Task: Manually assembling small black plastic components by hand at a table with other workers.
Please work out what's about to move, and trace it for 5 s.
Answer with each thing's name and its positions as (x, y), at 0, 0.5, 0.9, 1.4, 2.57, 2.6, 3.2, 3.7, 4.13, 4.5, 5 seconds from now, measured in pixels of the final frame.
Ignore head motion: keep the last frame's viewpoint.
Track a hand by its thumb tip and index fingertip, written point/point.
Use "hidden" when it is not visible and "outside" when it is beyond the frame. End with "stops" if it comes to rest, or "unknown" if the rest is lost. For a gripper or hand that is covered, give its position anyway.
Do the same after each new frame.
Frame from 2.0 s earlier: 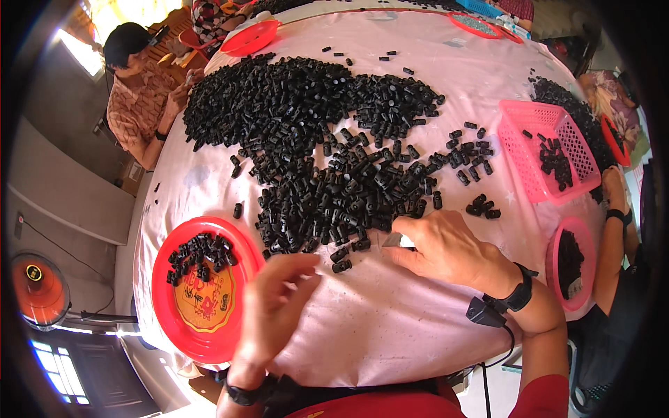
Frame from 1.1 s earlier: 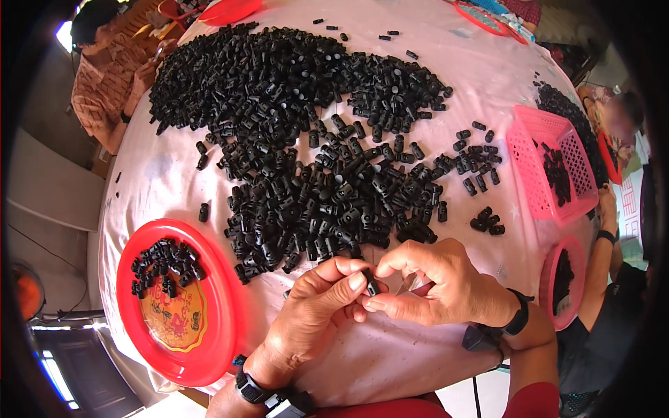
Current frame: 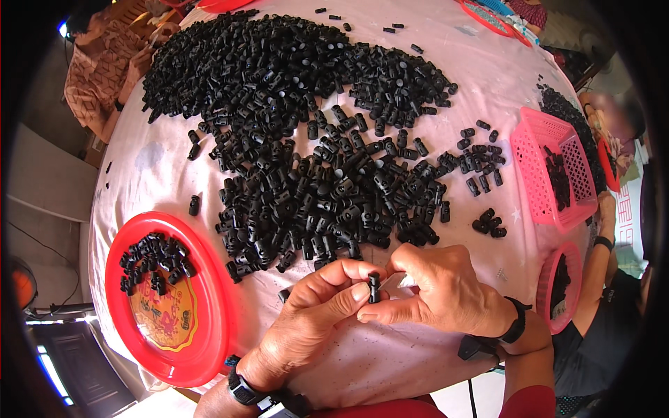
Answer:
small metal trimming blade: (394, 281) (394, 281) (393, 283) (393, 285) (394, 289) (394, 289) (416, 297) (409, 300) (394, 287) stops
left hand: (364, 289)/(379, 272) (365, 289)/(380, 273) (366, 288)/(380, 274) (367, 290)/(380, 276) (371, 296)/(384, 283) (371, 295)/(384, 282) (352, 283)/(365, 277) (351, 283)/(366, 264) (364, 286)/(379, 275) stops
right hand: (367, 315)/(401, 278) (367, 317)/(406, 281) (368, 318)/(407, 281) (366, 316)/(414, 287) (363, 324)/(411, 290) (363, 324)/(411, 290) (386, 303)/(382, 276) (378, 309)/(391, 286) (365, 325)/(399, 283) (364, 324)/(407, 284) (365, 324)/(410, 286)

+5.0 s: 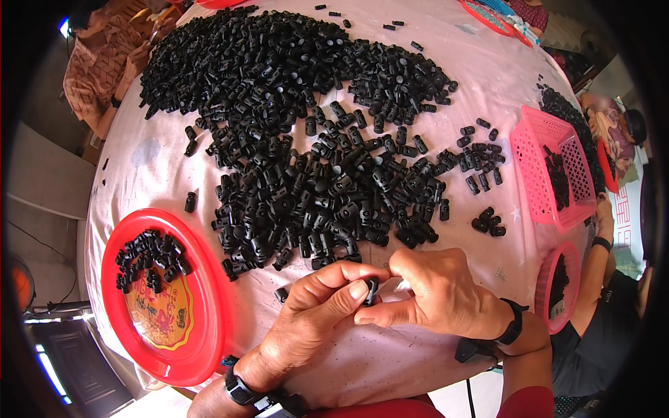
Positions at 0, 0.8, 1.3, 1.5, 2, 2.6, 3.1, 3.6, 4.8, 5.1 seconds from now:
small metal trimming blade: (391, 284) (389, 283) (391, 284) (389, 283) (386, 287) (413, 286) (411, 286) (413, 313) (398, 257) (401, 224)
black plastic cord lock: (370, 292) (370, 290) (371, 292) (370, 291) (368, 289) (363, 287) (368, 277) (369, 286) (315, 283) (263, 287)
left hand: (365, 287)/(380, 272) (363, 284)/(378, 273) (364, 287)/(378, 275) (364, 287)/(379, 273) (361, 282)/(380, 273) (354, 278)/(363, 262) (351, 282)/(369, 263) (352, 280)/(370, 268) (299, 282)/(316, 264) (144, 285)/(138, 266)
right hand: (363, 323)/(408, 284) (363, 318)/(404, 284) (362, 324)/(404, 285) (362, 322)/(405, 284) (360, 319)/(404, 287) (377, 305)/(388, 271) (379, 304)/(387, 267) (372, 303)/(376, 274) (376, 280)/(390, 264) (393, 243)/(395, 226)

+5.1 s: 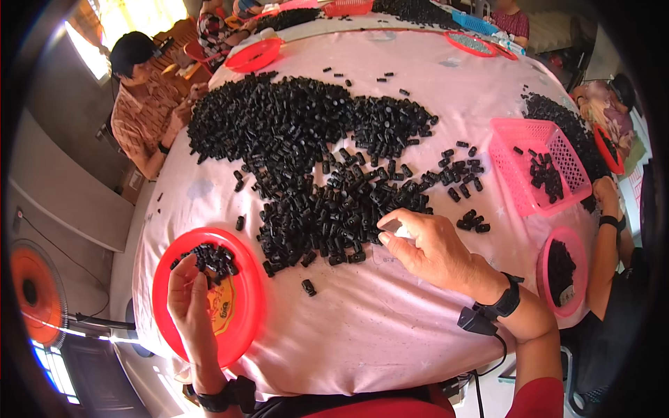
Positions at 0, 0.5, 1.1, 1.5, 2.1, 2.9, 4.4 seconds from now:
small metal trimming blade: (392, 226) (393, 224) (397, 248) (403, 257) (400, 243) (395, 255) (392, 256)
black plastic cord lock: (295, 280) (242, 283) stops
black plastic cord lock: (308, 287) (327, 272) (374, 255) (376, 258) (383, 261) (377, 260) (374, 264)
left hand: (203, 272)/(200, 259) (332, 283)/(328, 262) (365, 257)/(376, 241) (362, 255)/(373, 246) (374, 264)/(383, 258) (365, 262)/(373, 258) (363, 266)/(364, 264)
right hand: (387, 240)/(388, 228) (390, 238)/(398, 234) (381, 268)/(391, 255) (386, 271)/(389, 259) (388, 251)/(393, 253) (377, 277)/(390, 260) (379, 269)/(366, 254)

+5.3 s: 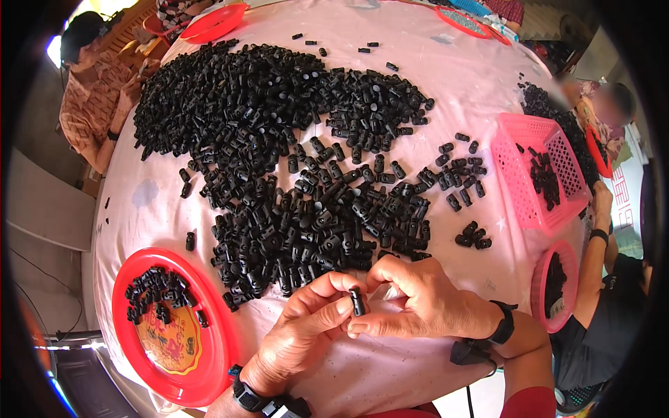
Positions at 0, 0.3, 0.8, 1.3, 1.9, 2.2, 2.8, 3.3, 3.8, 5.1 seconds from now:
small metal trimming blade: (380, 292) (390, 292) (401, 289) (413, 265) (379, 282) (396, 243) (416, 229) (385, 265) (372, 278) (372, 307)
black plastic cord lock: (358, 302) (359, 301) (368, 293) (359, 295) hidden hidden hidden hidden hidden hidden
black plastic cord lock: hidden hidden hidden hidden hidden hidden hidden (324, 303) (325, 299) (355, 316)
left hand: (347, 302)/(361, 287) (350, 301)/(361, 287) (343, 290)/(360, 292) (337, 300)/(357, 304) (178, 323)/(192, 307) (306, 293)/(270, 249) (323, 316)/(332, 275) (328, 318)/(319, 297) (329, 311)/(322, 290) (341, 311)/(355, 304)
right hand: (357, 328)/(376, 288) (362, 324)/(367, 278) (372, 306)/(364, 284) (378, 276)/(372, 267) (363, 295)/(349, 279) (373, 257)/(364, 244) (399, 229)/(389, 219) (377, 277)/(378, 273) (365, 297)/(366, 282) (352, 344)/(369, 307)

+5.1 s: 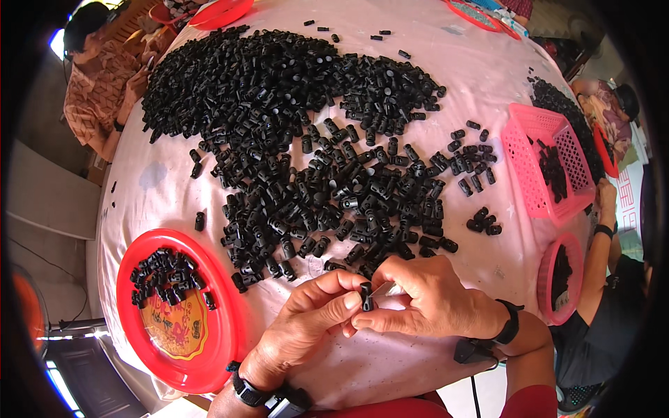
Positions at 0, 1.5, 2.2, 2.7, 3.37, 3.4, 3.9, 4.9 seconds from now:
small metal trimming blade: (384, 288) (386, 291) (386, 292) (385, 296) (398, 300) (398, 300) (397, 300) (386, 290)
left hand: (353, 291)/(367, 285) (360, 294)/(373, 286) (361, 296)/(371, 289) (362, 296)/(371, 288) (345, 288)/(359, 276) (345, 288)/(358, 275) (351, 293)/(369, 277) (360, 292)/(381, 279)
right hand: (363, 326)/(380, 289) (361, 321)/(402, 290) (361, 321)/(404, 291) (362, 322)/(402, 292) (379, 298)/(375, 279) (378, 298)/(377, 278) (365, 324)/(390, 294) (361, 326)/(401, 289)

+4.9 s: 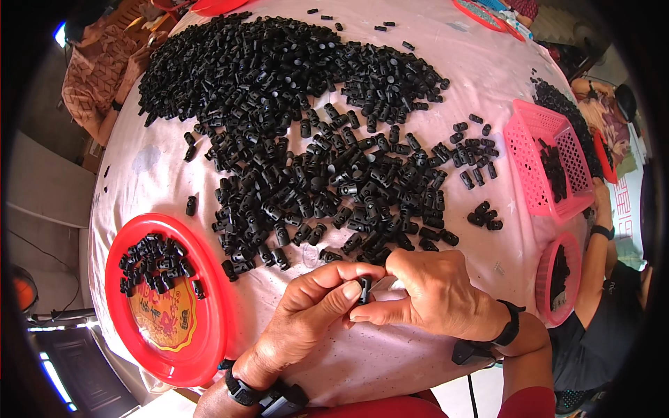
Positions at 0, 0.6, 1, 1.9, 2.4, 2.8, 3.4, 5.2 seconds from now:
small metal trimming blade: (385, 283) (405, 282) (412, 271) (419, 259) (409, 267) (403, 244) (395, 253) (392, 278)
black plastic cord lock: (364, 291) (364, 293) (365, 301) (378, 274) (336, 300) hidden hidden hidden
black plastic cord lock: hidden hidden hidden hidden (340, 279) (340, 279) (356, 264) (362, 284)
left hand: (358, 284)/(380, 271) (354, 286)/(367, 276) (356, 288)/(371, 282) (345, 283)/(370, 290) (309, 292)/(333, 296) (141, 288)/(160, 281) (344, 282)/(343, 265) (354, 284)/(368, 258)
right hand: (358, 320)/(400, 282) (372, 308)/(371, 278) (379, 285)/(374, 283) (396, 260)/(364, 266) (381, 286)/(374, 266) (388, 258)/(395, 242) (388, 264)/(395, 251) (367, 310)/(392, 274)

